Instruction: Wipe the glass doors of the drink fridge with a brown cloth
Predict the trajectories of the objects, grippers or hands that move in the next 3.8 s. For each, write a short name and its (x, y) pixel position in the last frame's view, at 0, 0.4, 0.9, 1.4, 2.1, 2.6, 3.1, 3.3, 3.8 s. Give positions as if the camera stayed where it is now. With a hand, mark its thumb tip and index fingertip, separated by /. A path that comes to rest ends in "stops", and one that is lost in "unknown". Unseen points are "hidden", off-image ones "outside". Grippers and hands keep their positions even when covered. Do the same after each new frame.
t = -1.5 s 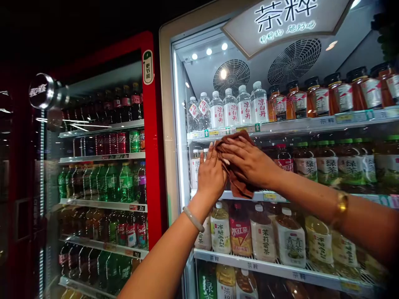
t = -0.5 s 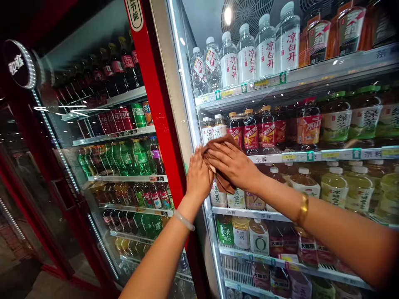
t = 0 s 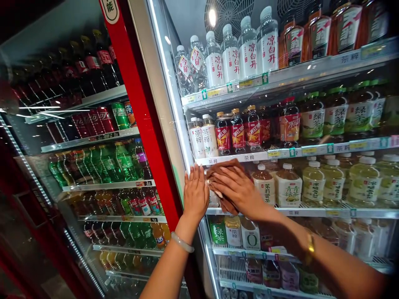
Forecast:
brown cloth: (228, 183) (233, 180) (202, 179) (189, 174) (221, 209) (252, 200) (281, 196) (325, 201) (359, 203)
left hand: (205, 183)/(203, 166) (214, 190)/(213, 173) (196, 200)/(187, 183) (192, 211)/(183, 193) (209, 219)/(203, 199) (230, 204)/(223, 183) unknown
right hand: (224, 186)/(212, 180) (230, 186)/(218, 179) (201, 189)/(189, 181) (186, 183)/(174, 173) (218, 215)/(208, 208) (249, 206)/(240, 198) (277, 203)/(269, 194) (312, 205)/(307, 191) (342, 206)/(337, 193)

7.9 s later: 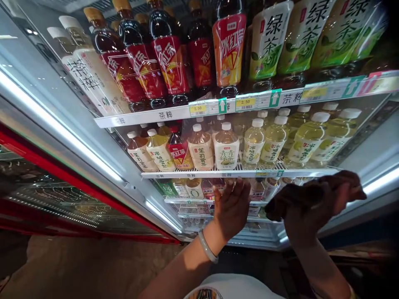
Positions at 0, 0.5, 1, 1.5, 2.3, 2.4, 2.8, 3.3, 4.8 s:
brown cloth: hidden hidden (251, 198) (215, 200) (160, 205) (162, 205) (142, 204) (152, 208) (183, 216)
left hand: (243, 197)/(248, 184) (212, 199)/(209, 187) (190, 199)/(181, 187) (171, 200)/(160, 188) (145, 202)/(133, 191) (142, 202)/(130, 192) (137, 207)/(122, 198) (147, 212)/(134, 200) (174, 218)/(169, 208)

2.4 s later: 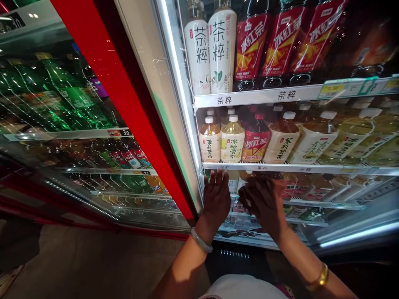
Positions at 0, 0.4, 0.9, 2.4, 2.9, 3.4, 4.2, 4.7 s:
brown cloth: (262, 190) (228, 190) (220, 196) (258, 206) (281, 206) (300, 205) (310, 212) (310, 207)
left hand: (223, 188)/(226, 174) (212, 193)/(209, 181) (212, 200)/(209, 186) (239, 209)/(241, 198) (256, 205)/(259, 195) (266, 208)/(272, 196) (276, 206)/(282, 197) (279, 208)/(285, 197)
right hand: (250, 194)/(244, 186) (226, 197)/(216, 190) (213, 203)/(215, 192) (254, 209)/(246, 203) (272, 209)/(268, 202) (286, 208)/(283, 201) (297, 214)/(299, 207) (299, 212)/(300, 206)

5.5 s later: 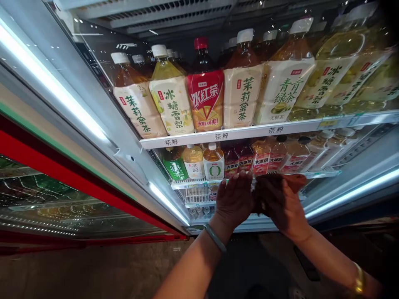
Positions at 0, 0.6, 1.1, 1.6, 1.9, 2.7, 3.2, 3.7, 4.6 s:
brown cloth: (278, 189) (281, 187) (288, 196) (310, 192) (309, 191) (310, 193) (326, 183) (348, 186) (386, 185)
left hand: (247, 192)/(250, 175) (253, 188)/(264, 183) (261, 188)/(273, 185) (263, 186)/(279, 188) (278, 180)/(297, 177) (283, 185)/(306, 183) (288, 185)/(318, 199) (303, 182)/(333, 183) (330, 180)/(380, 186)
right hand: (266, 197)/(257, 189) (269, 197)/(266, 192) (279, 198)/(271, 190) (299, 190)/(295, 183) (300, 190)/(293, 184) (300, 191)/(296, 185) (312, 182)/(306, 177) (332, 183)/(331, 177) (382, 177)/(396, 169)

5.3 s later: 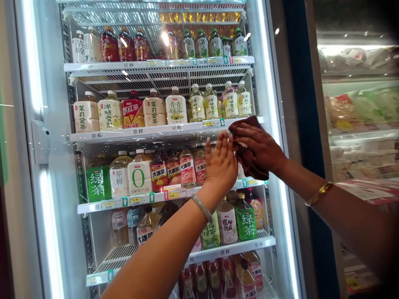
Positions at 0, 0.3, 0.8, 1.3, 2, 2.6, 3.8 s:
brown cloth: (249, 146) (256, 164) (257, 177) (258, 184) (268, 201) (230, 209) (232, 209)
left hand: (233, 156)/(232, 134) (243, 173)/(240, 151) (243, 179)/(241, 158) (243, 185)/(242, 164) (237, 199)/(241, 181) (214, 201)/(210, 180) (202, 198)/(196, 178)
right hand: (242, 150)/(235, 143) (249, 161)/(246, 151) (250, 177)/(245, 168) (251, 185)/(245, 177) (257, 197)/(264, 184) (224, 209)/(216, 199) (223, 207)/(223, 192)

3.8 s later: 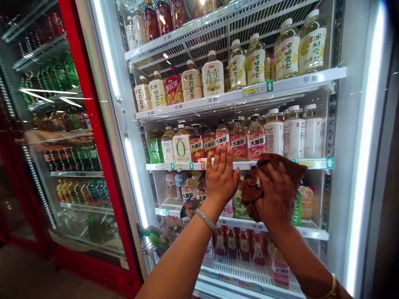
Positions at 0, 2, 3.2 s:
brown cloth: (271, 184) (236, 167) (229, 189)
left hand: (236, 169)/(231, 148) (236, 184)/(237, 168) (227, 198)/(232, 186)
right hand: (259, 181)/(261, 165) (239, 186)/(244, 165) unknown

